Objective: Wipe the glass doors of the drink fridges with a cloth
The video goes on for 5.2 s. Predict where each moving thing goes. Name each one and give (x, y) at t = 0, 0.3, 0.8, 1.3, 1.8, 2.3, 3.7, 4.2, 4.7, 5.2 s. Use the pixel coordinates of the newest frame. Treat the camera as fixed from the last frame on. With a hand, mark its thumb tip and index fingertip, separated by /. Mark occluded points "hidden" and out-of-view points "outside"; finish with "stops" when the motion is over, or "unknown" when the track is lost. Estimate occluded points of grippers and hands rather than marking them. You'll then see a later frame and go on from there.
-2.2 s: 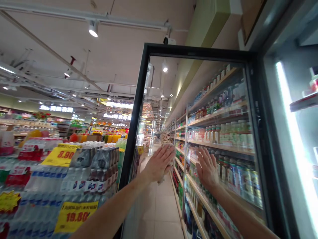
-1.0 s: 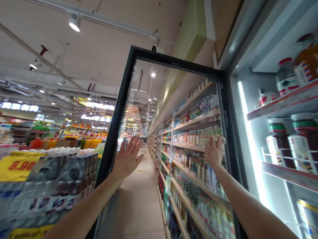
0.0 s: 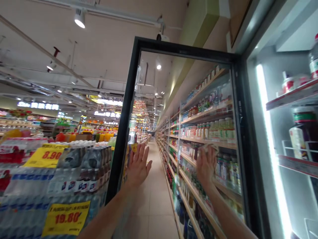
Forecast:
small whitish cloth: (210, 151) (221, 160) (223, 165) (195, 165) (191, 179) (188, 182) (140, 204) (207, 177) (193, 183) (227, 161)
left hand: (149, 160)/(148, 147) (149, 159)/(148, 147) (149, 159)/(148, 146) (150, 185)/(153, 171) (150, 182)/(152, 169) (151, 197)/(150, 181) (121, 198)/(126, 182) (142, 201)/(138, 183) (153, 200)/(150, 182) (157, 177)/(151, 160)
right hand: (197, 160)/(197, 150) (202, 166)/(203, 156) (203, 171)/(206, 160) (191, 180)/(188, 169) (197, 190)/(190, 180) (188, 196)/(183, 184) (143, 211)/(136, 204) (191, 190)/(191, 177) (196, 190)/(192, 178) (211, 169)/(213, 158)

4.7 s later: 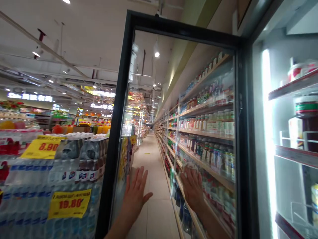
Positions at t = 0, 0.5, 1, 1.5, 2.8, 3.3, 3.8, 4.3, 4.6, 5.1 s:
small whitish cloth: (190, 172) (224, 152) (223, 141) (186, 123) (164, 121) (175, 127) (150, 121) (142, 131) (150, 121) (178, 136)
left hand: (151, 188)/(147, 172) (155, 167)/(149, 151) (154, 163)/(150, 147) (155, 153)/(149, 134) (169, 131)/(165, 116) (171, 129)/(175, 115) (152, 133)/(154, 121) (147, 141)/(148, 127) (159, 135)/(159, 122) (175, 143)/(181, 133)
right hand: (192, 179)/(189, 168) (208, 159)/(210, 149) (209, 149)/(210, 140) (190, 133)/(185, 125) (177, 126)/(180, 111) (198, 132)/(197, 120) (196, 131)/(196, 120) stops

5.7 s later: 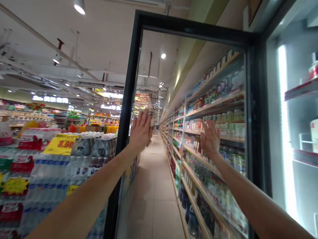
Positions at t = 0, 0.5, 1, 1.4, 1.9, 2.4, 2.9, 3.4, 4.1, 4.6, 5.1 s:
small whitish cloth: (149, 121) (158, 144) (173, 151) (183, 134) (182, 146) (164, 169) (152, 132) (171, 136) (183, 136) (182, 138) (179, 130)
left hand: (156, 136)/(158, 125) (156, 156)/(161, 143) (169, 160)/(176, 148) (183, 153)/(187, 141) (176, 153)/(184, 145) (157, 167)/(167, 158) (155, 149)/(160, 136) (168, 145)/(174, 133) (180, 147)/(187, 137) (179, 147)/(185, 136) (180, 138)/(181, 125)

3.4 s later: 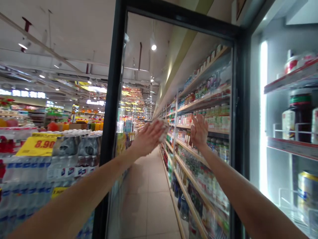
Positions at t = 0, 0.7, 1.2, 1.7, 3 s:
small whitish cloth: (160, 130) (172, 129) (171, 131) (169, 123) (181, 135)
left hand: (158, 139)/(163, 127) (169, 141)/(176, 130) (168, 140)/(174, 129) (169, 132)/(171, 119) (160, 146)/(160, 131)
right hand: (192, 126)/(191, 116) (193, 126)/(192, 117) (193, 126)/(191, 117) (187, 129)/(188, 117) (183, 144)/(180, 135)

